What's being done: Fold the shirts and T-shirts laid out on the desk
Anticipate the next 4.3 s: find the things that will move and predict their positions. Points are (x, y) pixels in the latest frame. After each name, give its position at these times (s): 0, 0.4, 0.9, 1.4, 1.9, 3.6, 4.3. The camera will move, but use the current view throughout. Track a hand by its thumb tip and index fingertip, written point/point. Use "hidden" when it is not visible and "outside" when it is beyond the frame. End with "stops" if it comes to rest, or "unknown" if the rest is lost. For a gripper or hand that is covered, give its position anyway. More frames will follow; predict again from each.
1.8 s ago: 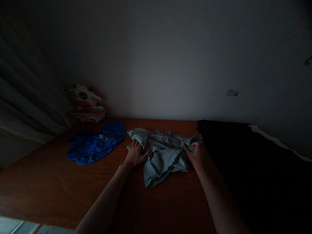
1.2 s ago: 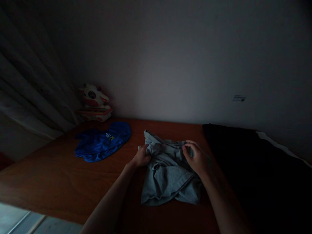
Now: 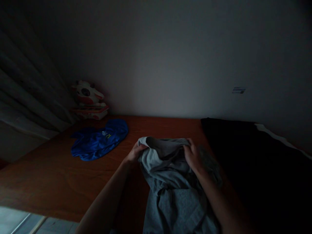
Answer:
gray T-shirt: (175, 185) (178, 183) (176, 174) (175, 171) (174, 164) (170, 158) (168, 152)
left hand: (149, 146)/(153, 145) (157, 156)/(157, 151) (149, 145)/(145, 145) (150, 152)/(151, 148) (137, 144)/(138, 139) unknown
right hand: (185, 144)/(178, 140) (188, 144)/(184, 137) (198, 141)/(193, 142) (185, 146)/(183, 144) (200, 143)/(199, 143) (219, 125)/(219, 114) (210, 171)/(208, 173)

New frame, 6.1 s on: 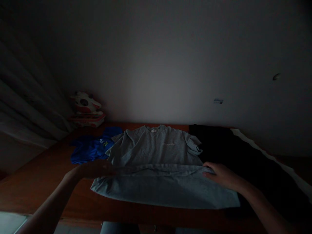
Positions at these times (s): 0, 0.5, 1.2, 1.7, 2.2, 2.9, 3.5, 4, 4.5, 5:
right hand: (202, 172)/(201, 171) (199, 139)/(198, 149) (207, 137)/(205, 135) (195, 184)/(193, 175) (204, 195)/(201, 194) (162, 152)/(162, 155) (163, 150)/(163, 153) (164, 150)/(163, 153) (164, 150)/(163, 153) (155, 143)/(155, 144)

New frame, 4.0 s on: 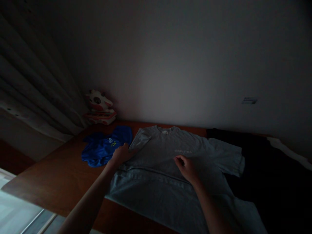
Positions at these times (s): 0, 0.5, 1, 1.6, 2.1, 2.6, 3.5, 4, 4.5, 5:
left hand: (134, 151)/(128, 149) (136, 159)/(140, 156) (136, 162)/(138, 155) (136, 163)/(140, 156) (134, 162)/(137, 155) (134, 162)/(137, 159) (135, 163)/(136, 161) (125, 169)/(122, 161) (108, 173)/(106, 179) (137, 150)/(137, 150)
right hand: (175, 158)/(174, 161) (175, 158)/(174, 161) (165, 148)/(165, 149) (149, 145)/(150, 143) unknown

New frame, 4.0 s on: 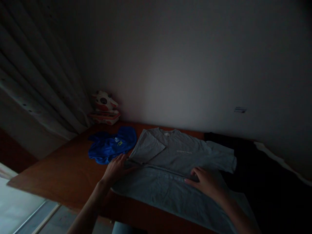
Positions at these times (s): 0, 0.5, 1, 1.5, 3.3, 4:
left hand: (135, 165)/(130, 159) (120, 169)/(117, 174) (144, 149)/(143, 149) (153, 139)/(151, 137) (174, 155)/(175, 154) (175, 159)/(178, 156)
right hand: (186, 180)/(191, 178) (194, 191)/(202, 200) (191, 181)/(194, 186) (193, 181)/(196, 188) (229, 152)/(235, 158) (204, 147)/(203, 143)

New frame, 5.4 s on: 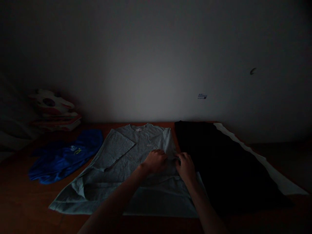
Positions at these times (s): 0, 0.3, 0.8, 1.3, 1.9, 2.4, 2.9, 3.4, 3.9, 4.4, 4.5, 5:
left hand: (166, 163)/(166, 162) (154, 141)/(153, 138) (146, 135)/(146, 133) (151, 140)/(152, 136) (172, 140)/(169, 132) (173, 141)/(170, 135) (160, 160)/(156, 147) (110, 184)/(115, 171) (79, 200)/(79, 183) (70, 187)/(74, 180) (66, 184)/(71, 180) (83, 178)/(84, 168)
right hand: (179, 160)/(175, 156) (178, 160)/(175, 156) (178, 160)/(174, 156) (171, 163)/(167, 159) (168, 164)/(166, 162) (171, 159)/(169, 153) (168, 161)/(170, 157) (168, 163)/(167, 161) (183, 179)/(185, 171) (196, 174)/(195, 172) (198, 172)/(195, 167) (188, 175)/(187, 170)

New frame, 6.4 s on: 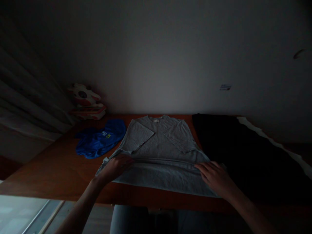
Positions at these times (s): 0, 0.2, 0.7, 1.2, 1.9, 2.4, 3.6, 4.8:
left hand: (131, 163)/(133, 163) (128, 162)/(133, 159) (122, 163)/(127, 162) (121, 166)/(124, 167) (117, 164)/(121, 166) (121, 167)/(124, 165) (113, 176)/(118, 177) (105, 182)/(115, 176)
right hand: (203, 171)/(193, 168) (202, 170)/(195, 168) (203, 173)/(201, 174) (203, 176)/(206, 181) (207, 172)/(204, 172) (208, 173)/(204, 174) (213, 192)/(206, 188) (223, 186)/(213, 183)

